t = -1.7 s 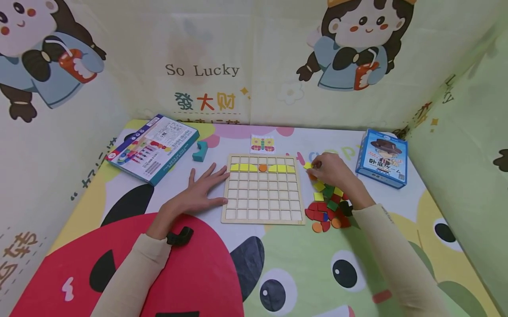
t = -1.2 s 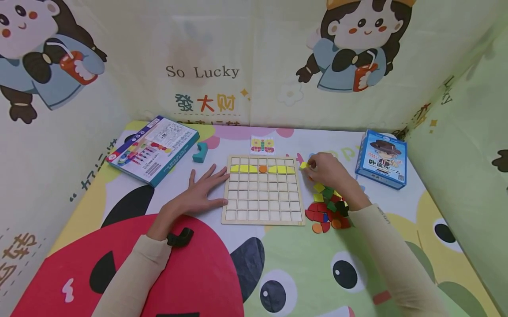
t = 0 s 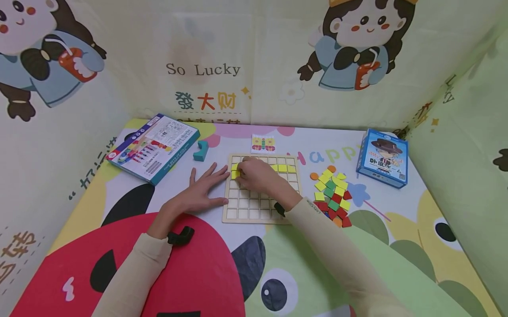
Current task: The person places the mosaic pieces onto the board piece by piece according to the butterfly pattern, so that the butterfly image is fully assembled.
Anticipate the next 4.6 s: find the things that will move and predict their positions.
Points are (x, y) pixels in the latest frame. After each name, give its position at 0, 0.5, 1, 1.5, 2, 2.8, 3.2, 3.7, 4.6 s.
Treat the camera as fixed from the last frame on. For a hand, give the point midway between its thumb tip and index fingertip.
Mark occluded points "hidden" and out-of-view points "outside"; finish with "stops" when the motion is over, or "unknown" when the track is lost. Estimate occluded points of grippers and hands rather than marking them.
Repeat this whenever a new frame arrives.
orange round tile: (314, 176) (314, 176) (314, 176) (314, 176) (314, 175) (263, 172) (246, 174) stops
right hand: (235, 177) (234, 177) (260, 174) (305, 175) (313, 178) (261, 174) (243, 177) (241, 178) (299, 173)

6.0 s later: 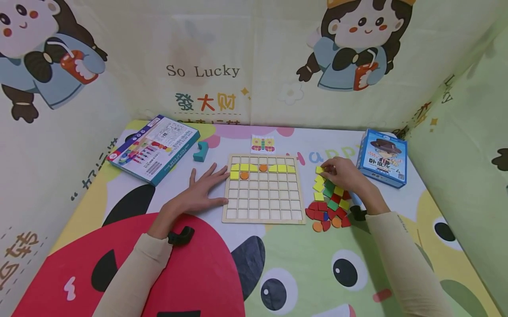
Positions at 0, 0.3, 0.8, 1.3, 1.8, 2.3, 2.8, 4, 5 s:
yellow square tile: (320, 170) (313, 166) (278, 166) (253, 175) stops
green square tile: (329, 185) (329, 185) (329, 185) (329, 185) (329, 185) (329, 185) hidden (327, 183) (280, 176)
right hand: (322, 173) (316, 170) (281, 169) (254, 177) (253, 178) (268, 176) (313, 180) (330, 186) (284, 180)

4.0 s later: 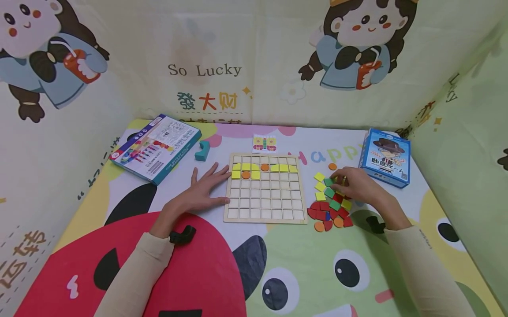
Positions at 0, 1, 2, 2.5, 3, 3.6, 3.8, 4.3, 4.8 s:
green square tile: (329, 182) (281, 176) (265, 175) stops
yellow square tile: (319, 177) (319, 177) (319, 177) (319, 177) (319, 177) (319, 175) (320, 174) (319, 173) (289, 171)
right hand: (332, 186) (285, 179) (266, 179) (289, 174) (323, 179) (323, 178) (323, 179) (323, 178) (292, 176)

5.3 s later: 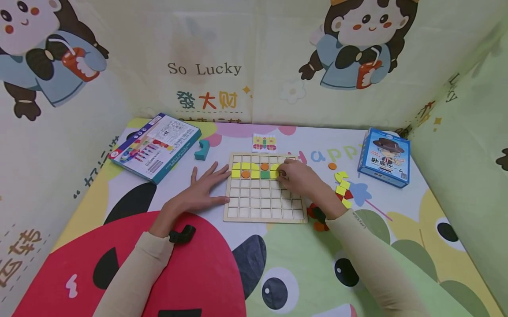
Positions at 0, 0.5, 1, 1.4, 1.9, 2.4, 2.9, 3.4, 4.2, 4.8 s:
orange round tile: (333, 166) (333, 166) (332, 165) (331, 166) (328, 164) (296, 171) (286, 174) stops
right hand: (277, 179) (295, 169) (332, 167) (334, 168) (328, 168) (296, 174) (284, 179) (286, 178) (320, 178) (321, 190)

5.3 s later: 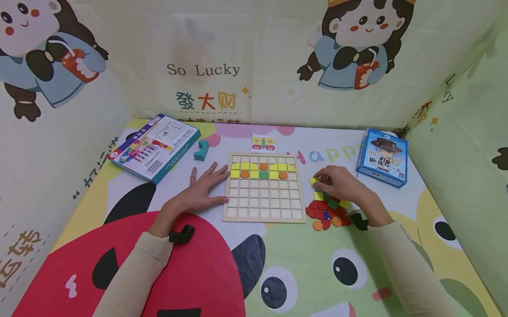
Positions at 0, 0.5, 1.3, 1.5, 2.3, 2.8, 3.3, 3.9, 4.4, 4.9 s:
yellow square tile: (314, 181) (314, 179) (293, 176) stops
right hand: (315, 185) (316, 184) (295, 179) (294, 180) (300, 180) (317, 187) (342, 181) (345, 177) (342, 176) (340, 176)

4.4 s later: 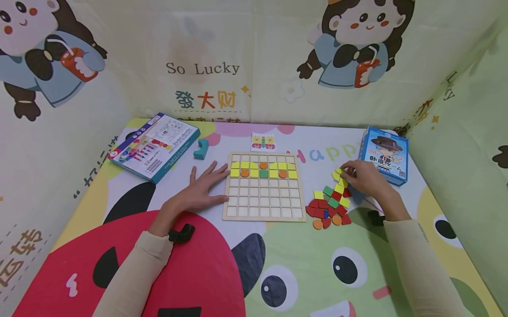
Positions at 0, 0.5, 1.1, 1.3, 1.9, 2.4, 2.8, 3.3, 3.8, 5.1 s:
yellow quarter-circle tile: (339, 171) (338, 169) (337, 169) (337, 168) (303, 169) (252, 179) (236, 180) stops
right hand: (342, 174) (340, 175) (340, 176) (340, 174) (307, 174) (256, 184) (238, 184) (235, 185) (235, 185) (312, 193)

